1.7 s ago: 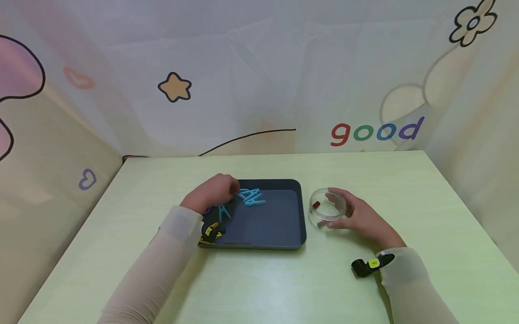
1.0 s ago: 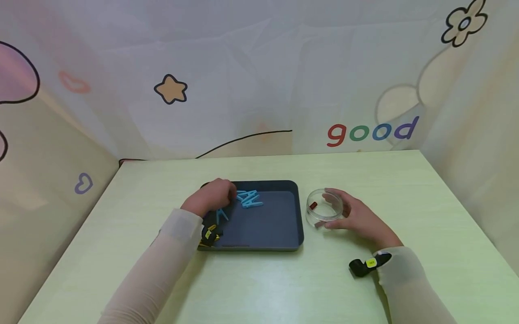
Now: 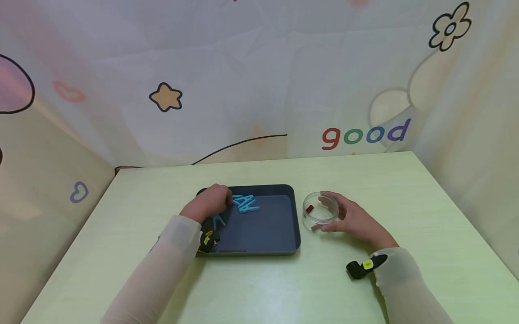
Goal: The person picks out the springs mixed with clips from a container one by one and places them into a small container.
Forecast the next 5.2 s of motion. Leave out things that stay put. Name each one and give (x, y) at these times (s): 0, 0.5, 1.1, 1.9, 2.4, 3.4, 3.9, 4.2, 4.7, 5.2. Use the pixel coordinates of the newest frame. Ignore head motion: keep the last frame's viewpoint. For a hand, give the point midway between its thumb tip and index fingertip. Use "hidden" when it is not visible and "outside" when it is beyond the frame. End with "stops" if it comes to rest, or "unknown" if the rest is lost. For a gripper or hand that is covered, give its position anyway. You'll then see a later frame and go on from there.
left hand: (234, 201) (234, 199) (235, 196) (240, 194) (244, 194) (262, 201) (267, 199) (268, 197) (272, 195) (277, 197)

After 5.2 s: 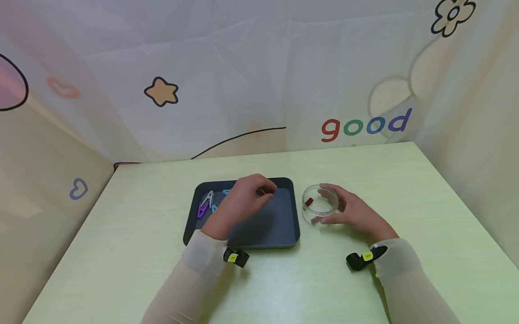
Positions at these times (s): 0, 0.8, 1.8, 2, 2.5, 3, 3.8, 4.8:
small red spring: (260, 192) (278, 196) (293, 195) (295, 195) (301, 192) (305, 193) (308, 197) (313, 206)
left hand: (276, 191) (292, 195) (303, 198) (306, 193) (310, 194) (314, 196) stops

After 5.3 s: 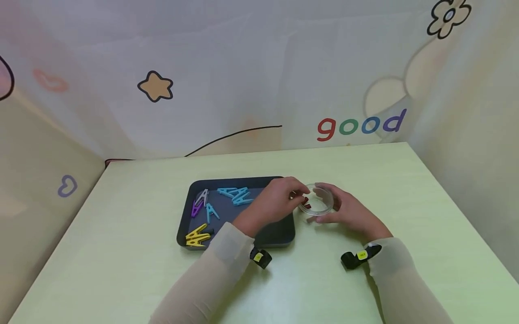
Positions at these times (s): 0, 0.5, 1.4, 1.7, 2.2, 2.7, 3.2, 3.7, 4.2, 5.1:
left hand: (306, 194) (297, 193) (285, 193) (281, 193) (270, 194) (262, 193) (252, 197) (244, 204) (234, 205) (221, 219)

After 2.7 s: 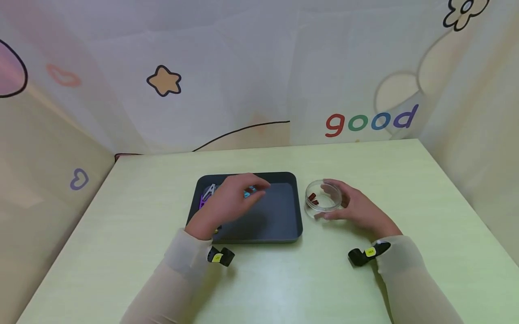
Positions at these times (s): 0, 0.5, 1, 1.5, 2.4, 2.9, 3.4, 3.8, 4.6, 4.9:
left hand: (269, 189) (260, 193) (251, 200) (241, 200) (228, 214) (225, 219) (225, 216) (225, 214) (227, 209) (229, 207)

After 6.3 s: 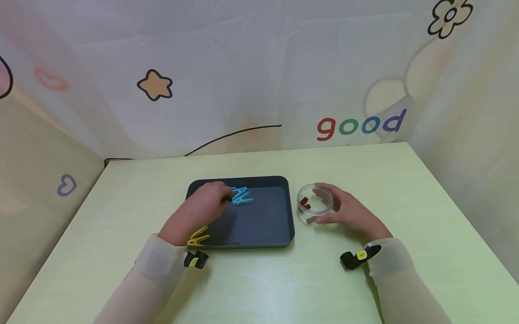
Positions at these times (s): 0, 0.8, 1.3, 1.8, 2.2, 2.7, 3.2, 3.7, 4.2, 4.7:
small dark green spring: (226, 199) (241, 197) (246, 195) (257, 195) (261, 196) (269, 195) (275, 194) (283, 194) (290, 194) (296, 194)
left hand: (236, 199) (250, 197) (256, 195) (265, 195) (269, 195) (277, 195) (284, 194) (291, 194) (297, 193) (303, 195)

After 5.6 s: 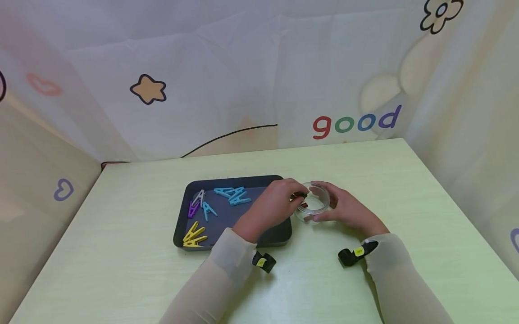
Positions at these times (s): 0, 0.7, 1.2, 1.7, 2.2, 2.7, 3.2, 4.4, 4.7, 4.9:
small dark green spring: (299, 194) (303, 194) (304, 196) (318, 206) stops
left hand: (306, 195) (310, 193) (311, 194) (311, 194) (307, 194) (301, 195) (293, 193) (273, 204) (273, 213) (269, 221)

